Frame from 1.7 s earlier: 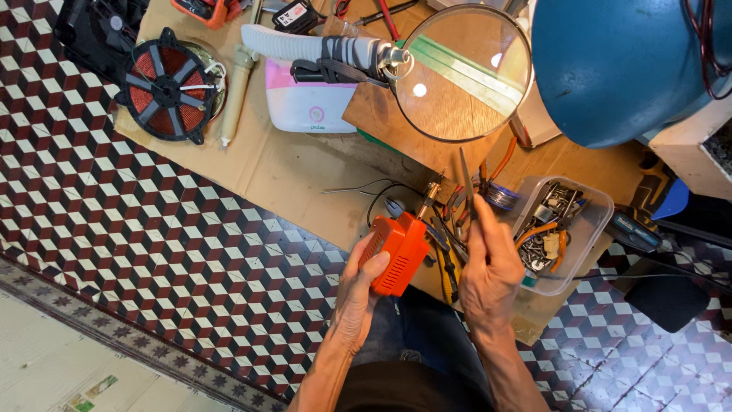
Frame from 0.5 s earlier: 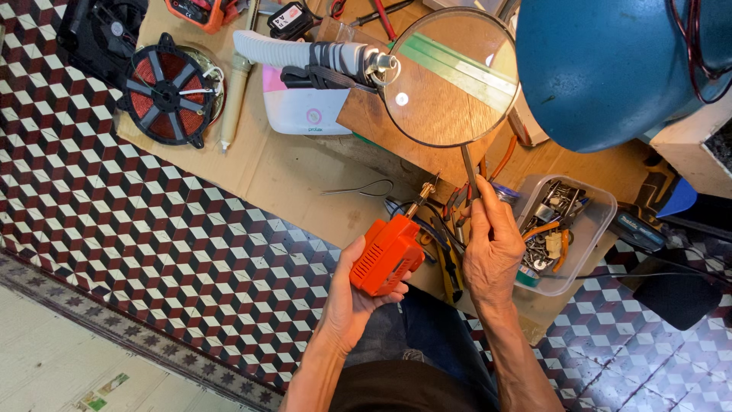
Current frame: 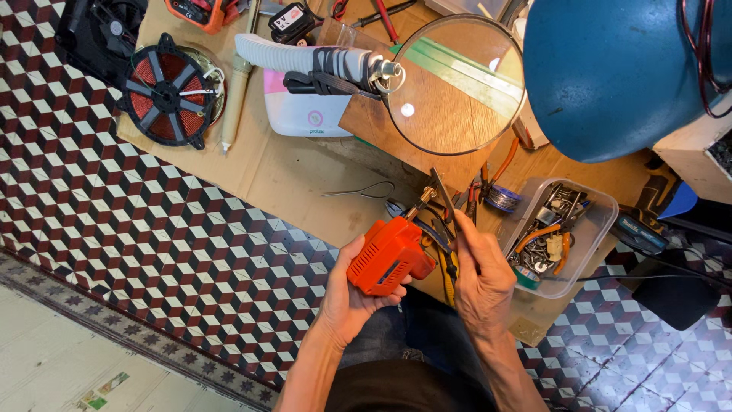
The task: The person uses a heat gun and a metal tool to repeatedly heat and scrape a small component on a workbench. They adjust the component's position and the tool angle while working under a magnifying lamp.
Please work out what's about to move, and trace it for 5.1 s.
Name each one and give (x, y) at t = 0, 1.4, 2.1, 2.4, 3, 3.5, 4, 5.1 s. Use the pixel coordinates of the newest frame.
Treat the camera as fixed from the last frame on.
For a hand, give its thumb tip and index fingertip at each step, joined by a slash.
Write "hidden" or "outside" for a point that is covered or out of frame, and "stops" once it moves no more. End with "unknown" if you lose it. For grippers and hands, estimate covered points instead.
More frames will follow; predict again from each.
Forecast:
orange soldering gun: (388, 256) (385, 255) (390, 264) (404, 273) (408, 277) (402, 272) (394, 277) (386, 263)
flat metal file: (445, 198) (445, 180) (483, 243) (469, 246) (479, 241) (477, 236) (473, 234) (452, 214)
left hand: (353, 236)/(399, 252) (354, 244)/(391, 253) (352, 245)/(396, 258) (369, 258)/(414, 269) (370, 264)/(415, 274) (363, 256)/(411, 271) (353, 258)/(403, 272) (357, 254)/(372, 241)
right hand: (461, 243)/(459, 213) (455, 217)/(456, 189) (489, 280)/(486, 258) (478, 284)/(477, 262) (490, 280)/(495, 264) (485, 276)/(491, 257) (481, 275)/(488, 255) (466, 254)/(469, 232)

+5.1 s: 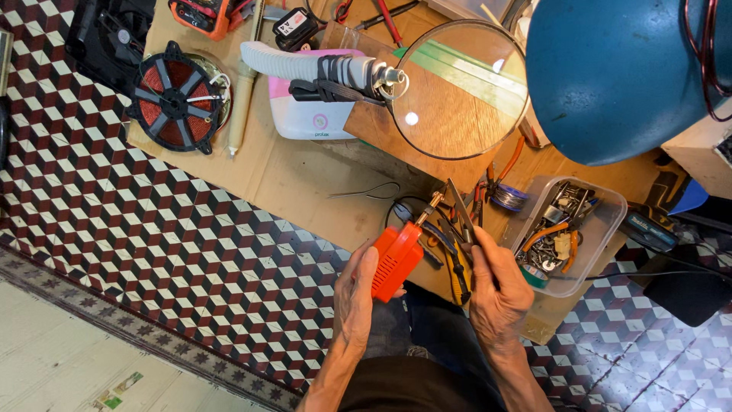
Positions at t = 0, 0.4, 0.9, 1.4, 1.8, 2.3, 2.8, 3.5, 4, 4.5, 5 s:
orange soldering gun: (395, 260) (394, 259) (395, 253) (398, 255) (399, 253) (404, 255) (401, 246) (389, 244) (387, 241) (568, 316) (604, 318)
flat metal file: (461, 211) (462, 183) (462, 179) (447, 188) (447, 180) (450, 170) (455, 168) (508, 192) (492, 208) stops
wooden board: (424, 122) (424, 122) (424, 122) (424, 122) (424, 122) (424, 122) (424, 122) (424, 122) (424, 122) (424, 122) (438, 87)
left hand: (365, 252)/(381, 239) (364, 249)/(385, 238) (360, 243)/(394, 253) (361, 243)/(397, 256) (363, 242)/(399, 256) (368, 242)/(403, 254) (368, 239)/(396, 243) (396, 258)/(388, 235) (352, 233)/(394, 241) (354, 181)/(350, 152) (380, 75)/(378, 68)
right hand: (476, 250)/(478, 228) (469, 215)/(474, 191) (469, 220)/(474, 195) (461, 220)/(463, 193) (459, 212)/(463, 185) (457, 213)/(462, 185) (459, 204)/(464, 177) (503, 225)/(508, 203) (423, 310)/(445, 245) (478, 296)/(488, 282) (524, 306)/(516, 270)

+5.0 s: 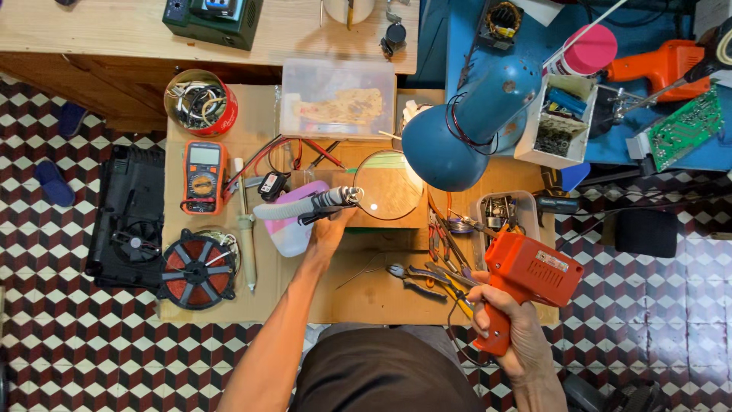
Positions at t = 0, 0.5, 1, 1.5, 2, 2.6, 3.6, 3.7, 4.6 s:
orange soldering gun: (526, 275) (521, 285) (502, 306) (498, 298) (408, 307) (409, 307) (408, 309) (409, 312) (404, 297)
left hand: (352, 206)/(346, 201) (356, 210)/(346, 213) (351, 213)/(353, 211) (365, 273)/(378, 275) (409, 311)/(394, 282) (404, 312)/(401, 280) (402, 303)/(410, 288) (408, 309)/(417, 294) (423, 310)/(384, 277)
right hand: (489, 289)/(478, 274) (474, 292)/(476, 271) (464, 283)/(467, 259) (454, 298)/(461, 277) (443, 314)/(431, 272) (446, 315)/(437, 276) (426, 316)/(433, 279) (416, 312)/(431, 280) (452, 255)/(460, 250)

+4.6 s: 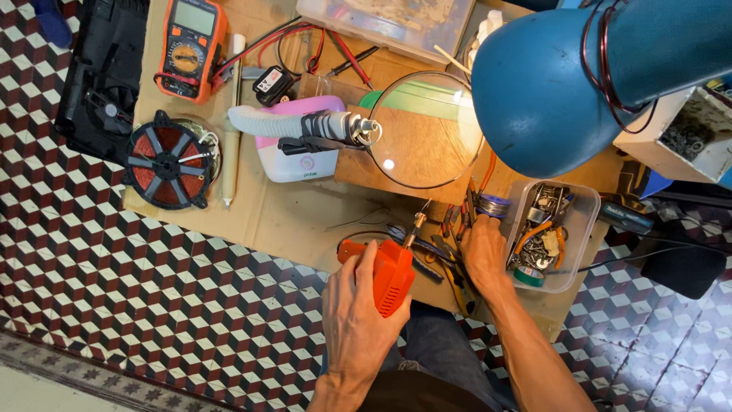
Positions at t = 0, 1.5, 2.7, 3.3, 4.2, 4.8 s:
orange soldering gun: (387, 275) (407, 269) (409, 267) (408, 262) (406, 266) (403, 272)
flat metal file: (471, 208) (426, 197) (434, 188) (441, 195) (455, 191) (438, 197)
left hand: (406, 297)/(369, 243) (426, 290)/(386, 237) (430, 289)/(393, 236) (428, 284)/(391, 233) (424, 289)/(394, 250) (403, 281)/(400, 265)
right hand: (470, 229)/(481, 226) (445, 225)/(441, 201) (450, 215)/(448, 192) (455, 224)/(454, 202) (471, 214)/(469, 192) (451, 221)/(447, 196)

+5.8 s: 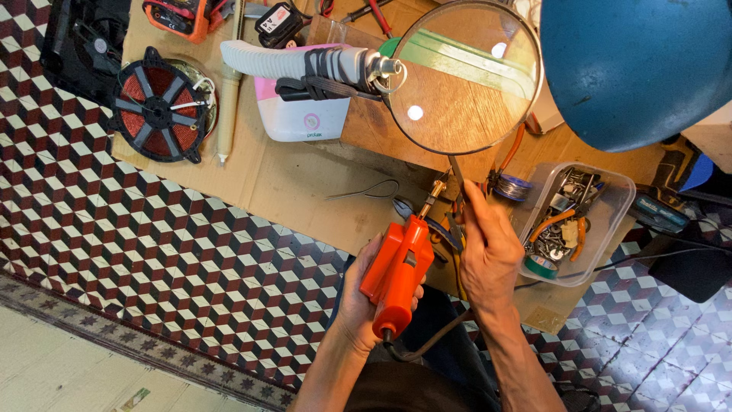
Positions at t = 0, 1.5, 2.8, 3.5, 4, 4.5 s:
orange soldering gun: (400, 265) (406, 260) (409, 253) (408, 251) (404, 257) (409, 266)
flat metal file: (459, 177) (468, 175) (469, 163) (467, 158) (546, 174) (561, 200)
left hand: (370, 237)/(415, 245) (368, 230)/(404, 230) (387, 241)/(394, 221) (386, 241)/(394, 220) (372, 224)/(408, 230) (395, 269)/(394, 236)
right hand: (468, 213)/(468, 183) (479, 204)/(477, 175) (483, 207)/(482, 181) (477, 189)/(478, 165) (556, 226)/(557, 199) (551, 253)/(548, 216)

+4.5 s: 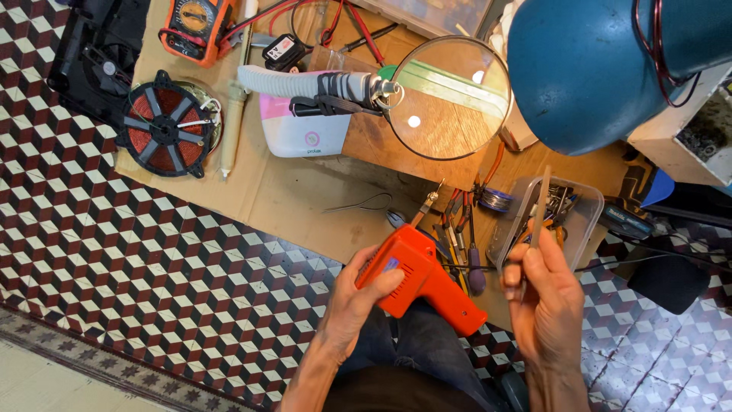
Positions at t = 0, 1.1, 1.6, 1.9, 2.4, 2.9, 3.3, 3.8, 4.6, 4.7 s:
orange soldering gun: (408, 271) (429, 291) (400, 264) (392, 260) (389, 253) (387, 254) (382, 251) (385, 251) (389, 258) (389, 257)
flat metal file: (541, 207) (469, 209) (488, 199) (474, 193) (446, 172) (449, 171) (446, 170) (456, 170) (447, 175) (452, 182)
left hand: (396, 273)/(393, 245) (413, 301)/(433, 285) (410, 282)/(394, 255) (390, 273)/(394, 254) (375, 260)/(387, 248) (370, 254)/(387, 244) (372, 257)/(388, 245) (407, 268)/(383, 247) (419, 270)/(385, 249) (419, 268)/(383, 248)
right hand: (535, 255)/(530, 222) (465, 253)/(455, 240) (494, 240)/(495, 220) (486, 235)/(488, 213) (457, 208)/(458, 183) (464, 211)/(465, 186) (460, 198)/(459, 175) (472, 211)/(472, 185) (466, 209)/(463, 187) (470, 226)/(468, 203)

